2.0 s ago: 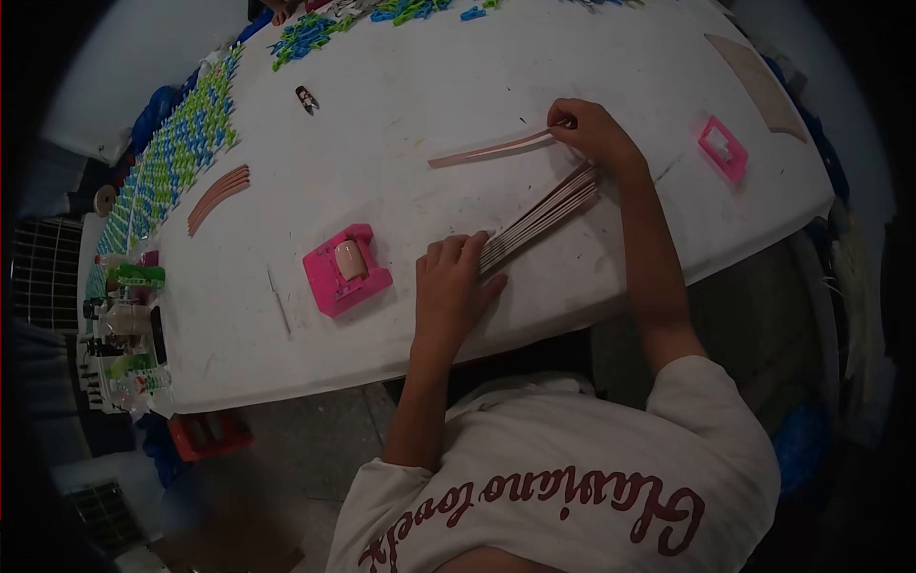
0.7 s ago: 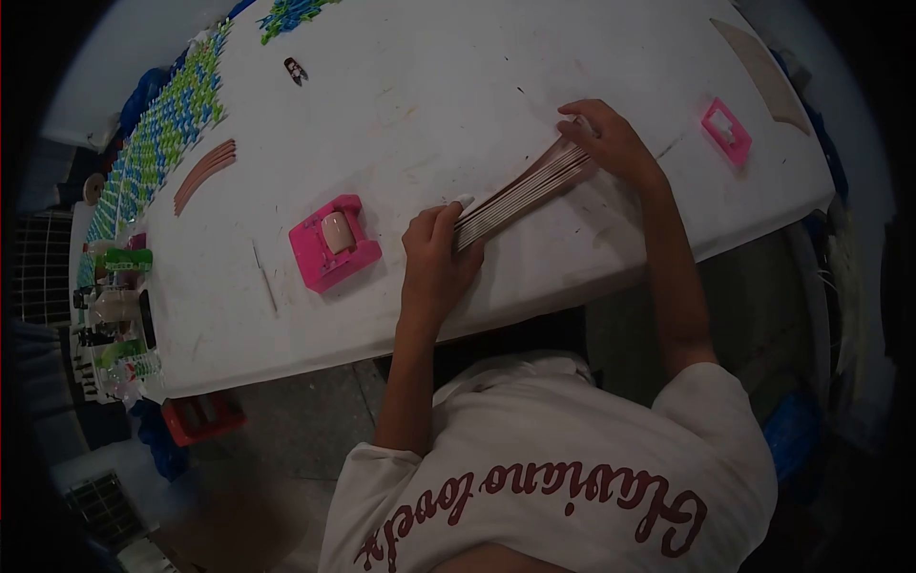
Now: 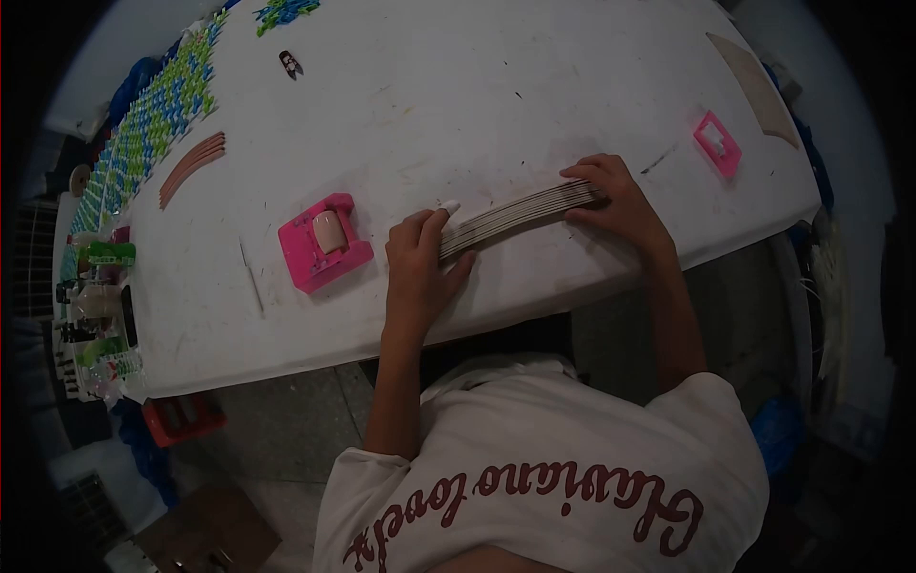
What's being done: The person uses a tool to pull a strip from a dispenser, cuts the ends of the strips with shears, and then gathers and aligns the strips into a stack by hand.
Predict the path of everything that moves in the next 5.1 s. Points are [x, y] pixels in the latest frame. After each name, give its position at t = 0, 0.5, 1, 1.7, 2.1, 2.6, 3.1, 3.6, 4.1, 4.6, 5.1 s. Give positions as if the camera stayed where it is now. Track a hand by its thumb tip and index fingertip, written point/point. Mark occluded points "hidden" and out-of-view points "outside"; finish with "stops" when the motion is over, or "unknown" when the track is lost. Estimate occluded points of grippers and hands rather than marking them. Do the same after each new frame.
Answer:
stack of thin pink and cream strips: [515, 213] [511, 211] [510, 216] [499, 224] [490, 228] [487, 228] [500, 227] [499, 226] [511, 223] [506, 225] [499, 225]
left hand: [465, 254]/[447, 212] [464, 247]/[449, 210] [463, 258]/[445, 220] [449, 264]/[426, 217] [421, 282]/[401, 252] [412, 274]/[390, 252] [434, 270]/[408, 230] [432, 269]/[408, 227] [427, 269]/[414, 228] [415, 277]/[388, 242] [415, 282]/[400, 258]
right hand: [573, 215]/[568, 175] [568, 217]/[567, 185] [564, 225]/[573, 195] [567, 222]/[565, 193] [565, 224]/[566, 214] [562, 224]/[564, 204] [483, 273]/[490, 211] [455, 266]/[448, 230] [436, 307]/[425, 249] [432, 307]/[433, 247] [434, 305]/[433, 242]

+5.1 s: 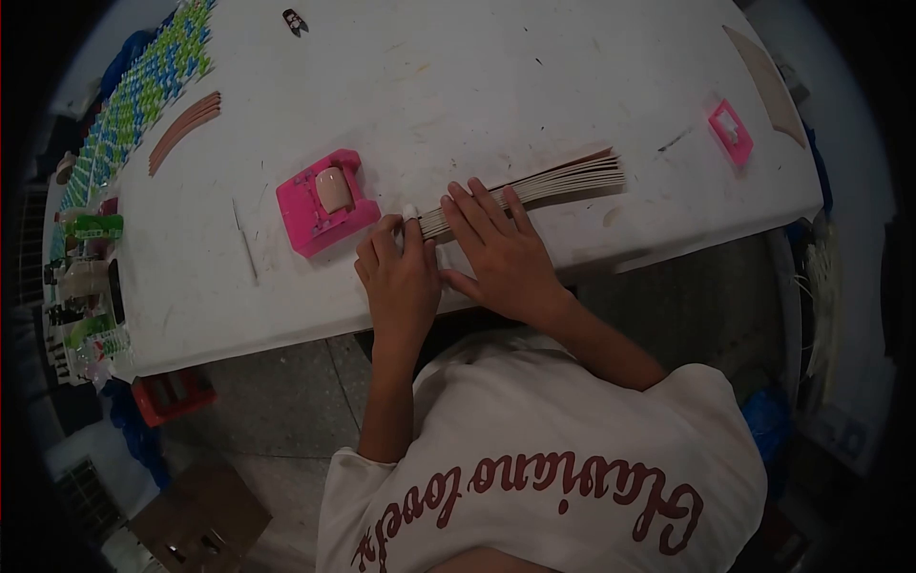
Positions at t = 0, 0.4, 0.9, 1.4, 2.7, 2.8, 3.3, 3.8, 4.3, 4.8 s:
left hand: [425, 246]/[410, 219] [431, 242]/[414, 213] [428, 240]/[411, 210] [429, 242]/[413, 212] [432, 240]/[410, 201] [433, 239]/[416, 203] [433, 240]/[435, 220] stops
right hand: [447, 270]/[450, 203] [451, 269]/[454, 201] [645, 154]/[637, 120] [507, 209]/[505, 158] [475, 256]/[471, 198] [477, 253]/[473, 199] [490, 211]/[487, 191] [481, 197]/[481, 192] [484, 190]/[485, 184] [505, 182]/[511, 182]

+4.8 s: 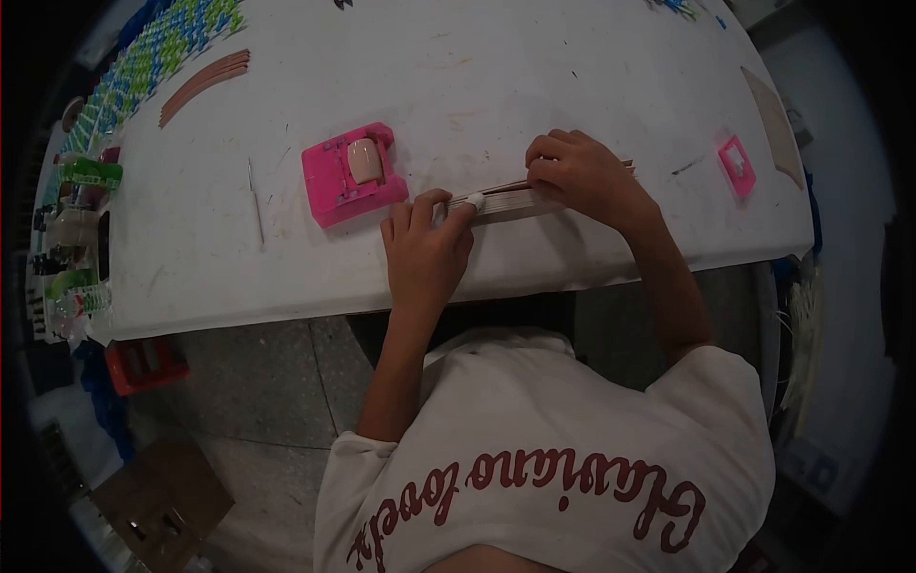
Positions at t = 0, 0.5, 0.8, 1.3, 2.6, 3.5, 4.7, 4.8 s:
thin pink strip: [535, 176] [541, 177] [544, 176] [649, 76] [653, 106] stops
thin pink strip: [535, 182] [540, 184] [542, 183] [604, 119] [537, 184] [546, 182] hidden hidden
left hand: [459, 230]/[467, 210] [459, 228]/[469, 206] [459, 227]/[468, 207] [460, 230]/[469, 212] [459, 226]/[435, 181] stops
right hand: [538, 180]/[544, 180] [589, 172]/[595, 171] [608, 175]/[613, 170] [700, 135]/[703, 129] [564, 178]/[560, 176] [664, 144]/[644, 134] [460, 263]/[467, 202] [456, 265]/[461, 200]

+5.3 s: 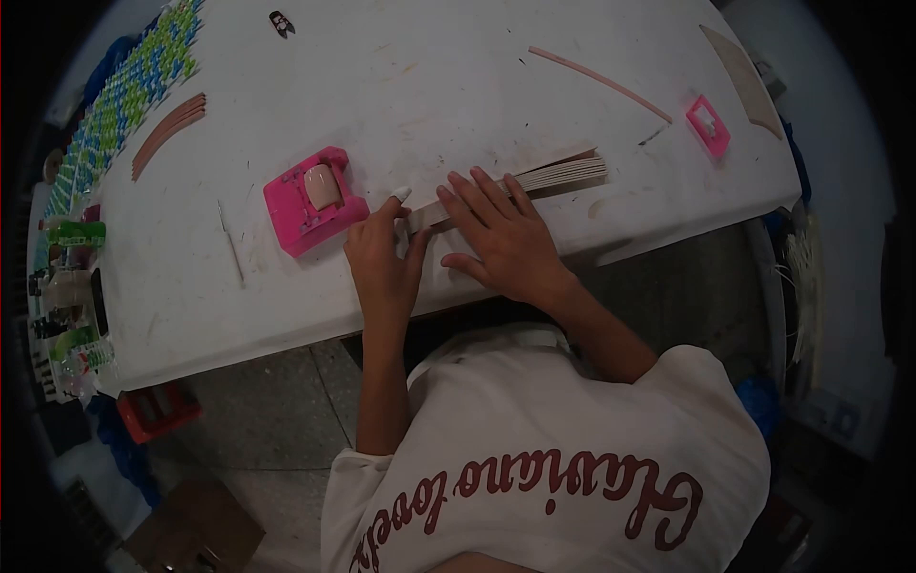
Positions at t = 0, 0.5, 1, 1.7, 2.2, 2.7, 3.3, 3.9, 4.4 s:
left hand: [423, 234]/[399, 198] [425, 235]/[403, 203] [423, 234]/[416, 214] stops
right hand: [443, 261]/[446, 195] [481, 242]/[497, 174] [499, 230]/[511, 170] [518, 226]/[520, 177] [529, 208]/[545, 165] [534, 205]/[543, 172] [581, 174]/[579, 163] [586, 163]/[585, 156] [580, 159]/[580, 156]

